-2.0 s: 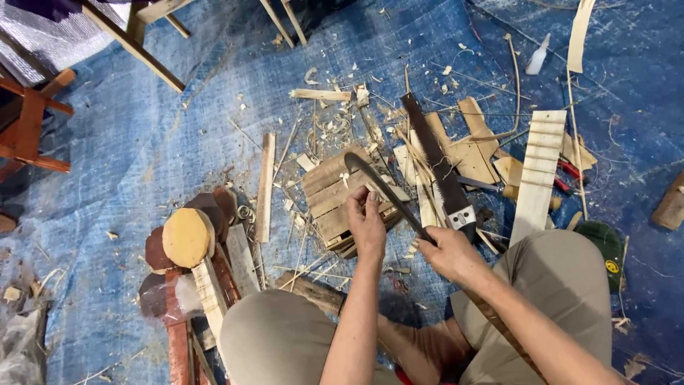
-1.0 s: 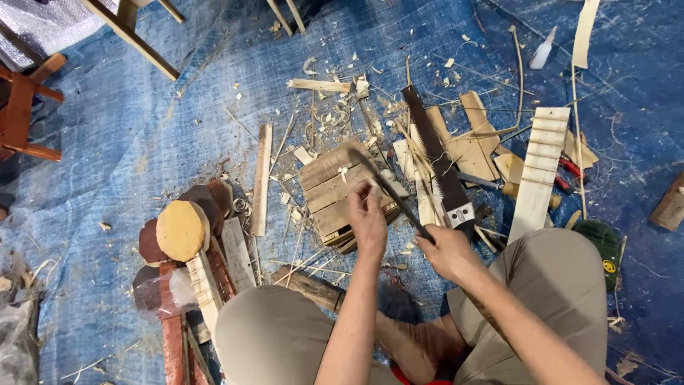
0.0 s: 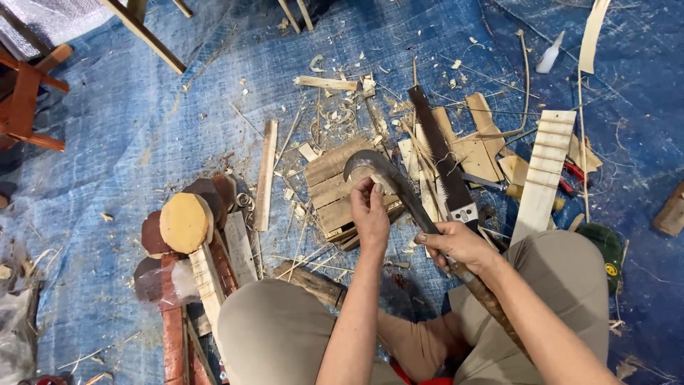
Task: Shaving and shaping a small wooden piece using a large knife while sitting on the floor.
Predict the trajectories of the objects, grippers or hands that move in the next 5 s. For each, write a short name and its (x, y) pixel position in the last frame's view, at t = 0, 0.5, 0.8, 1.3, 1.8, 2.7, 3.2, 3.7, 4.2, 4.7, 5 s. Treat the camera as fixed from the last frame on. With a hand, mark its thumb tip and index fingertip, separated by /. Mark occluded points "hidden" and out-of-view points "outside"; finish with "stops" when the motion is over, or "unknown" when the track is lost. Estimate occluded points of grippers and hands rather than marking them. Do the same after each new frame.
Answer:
large hooked knife with long wooden handle: (427, 226) (424, 222) (428, 223) (427, 226) (428, 218) (425, 224) (426, 223) (429, 222) (429, 223) (431, 221) (441, 226)
right hand: (419, 235)/(429, 249) (426, 234)/(426, 240) (428, 236)/(427, 243) (430, 234)/(431, 246) (428, 231)/(428, 242) (426, 234)/(428, 244) (427, 231)/(428, 243) (431, 235)/(429, 243) (430, 235)/(432, 245) (433, 232)/(433, 244) (437, 236)/(439, 240)

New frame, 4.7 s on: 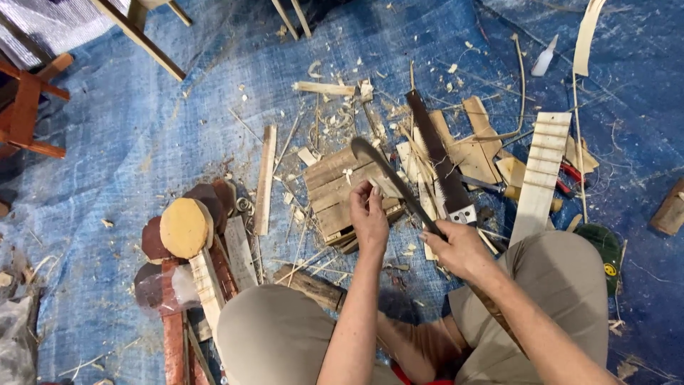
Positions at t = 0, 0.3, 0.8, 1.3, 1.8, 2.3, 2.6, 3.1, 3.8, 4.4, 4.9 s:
large hooked knife with long wooden handle: (429, 224) (438, 229) (466, 241) (436, 223) (432, 281) (432, 281) (432, 281) (454, 243) (437, 236) (459, 232) (445, 231)
flat pale wooden slat: (385, 187) (389, 188) (387, 194) (394, 207) (389, 249) (436, 192) (462, 179) (358, 197) (346, 184) (399, 184) (397, 187)
left hand: (373, 186)/(367, 182) (378, 186)/(372, 181) (369, 194)/(355, 184) (394, 206)/(383, 197) (342, 199)/(359, 207) (375, 227)/(374, 209) (405, 270)/(393, 234) (320, 202)/(319, 191) (314, 178)/(310, 168) (384, 167)/(377, 158) (375, 178)/(372, 175)
right hand: (429, 235)/(430, 246) (434, 239)/(436, 244) (463, 229)/(472, 225) (436, 235)/(434, 218) (407, 257)/(402, 239) (440, 200)/(441, 179) (480, 176)/(476, 165) (450, 245)/(459, 229) (434, 254)/(428, 247) (447, 251)/(440, 236) (440, 244)/(428, 239)

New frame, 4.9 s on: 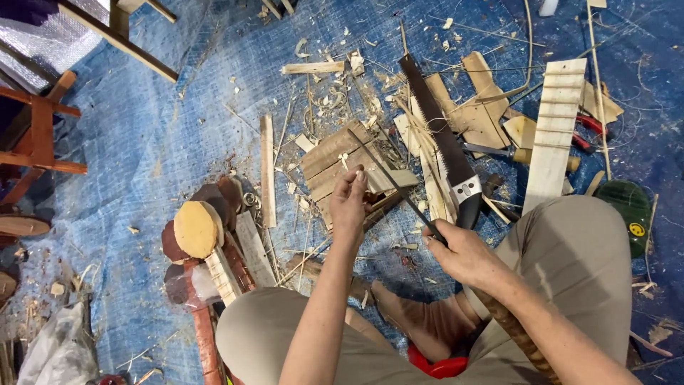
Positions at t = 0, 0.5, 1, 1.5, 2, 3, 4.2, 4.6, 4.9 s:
large hooked knife with long wooden handle: (433, 230) (428, 232) (417, 215) (413, 223) (412, 226) (414, 228) (414, 229) (411, 231) (416, 231)
left hand: (359, 174)/(358, 169) (378, 180)/(365, 167) (375, 169)/(354, 147) (368, 181)/(349, 161) (367, 189)/(345, 168) stops
right hand: (433, 240)/(423, 235) (427, 242)/(420, 238) (417, 223)/(408, 220) (413, 231)/(407, 230) (410, 240)/(405, 235) (414, 241)/(411, 242) (419, 241)/(416, 236) (414, 243)/(408, 238) (419, 243)/(417, 238)

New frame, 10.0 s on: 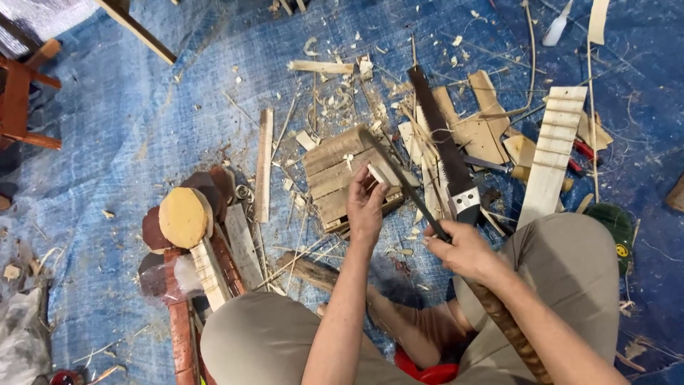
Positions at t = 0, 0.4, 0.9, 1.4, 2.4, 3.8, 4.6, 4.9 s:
large hooked knife with long wooden handle: (437, 229) (434, 230) (436, 228) (440, 223) (443, 221) (438, 212) (447, 216) (436, 211)
flat pale wooden slat: (389, 176) (387, 175) (389, 172) (388, 170) (395, 162) stops
left hand: (387, 182)/(365, 161) (383, 183)/(362, 161) (387, 179)/(364, 157) (387, 177)/(366, 156) (401, 169)/(379, 148) (397, 158)/(376, 138) stops
right hand: (431, 243)/(425, 238) (429, 245)/(426, 242) (432, 242)/(428, 239) (431, 239)/(426, 235) (440, 236)/(434, 232) (433, 223)/(430, 224) (441, 224)/(438, 229) (428, 222)/(424, 219)

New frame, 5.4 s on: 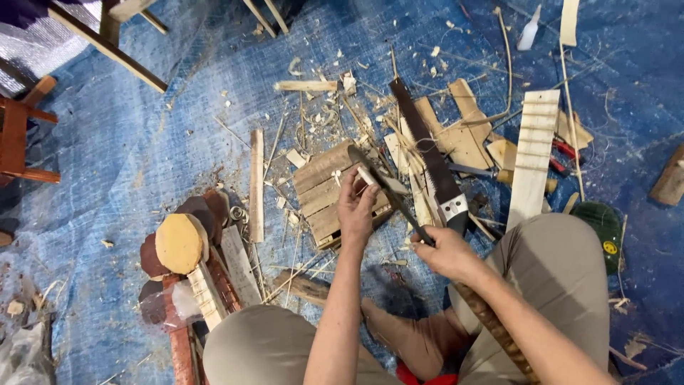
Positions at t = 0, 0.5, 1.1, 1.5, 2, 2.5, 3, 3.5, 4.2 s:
large hooked knife with long wooden handle: (422, 234) (429, 235) (422, 237) (422, 236) (424, 234) (428, 237) (437, 237) (424, 236) (423, 241)
right hand: (417, 247)/(413, 244) (425, 246)/(423, 243) (419, 251)/(416, 246) (418, 252)/(414, 246) (422, 251)/(418, 244) (418, 254)/(418, 250) (429, 251)/(429, 249) (421, 248)/(417, 243) (422, 253)/(415, 247)

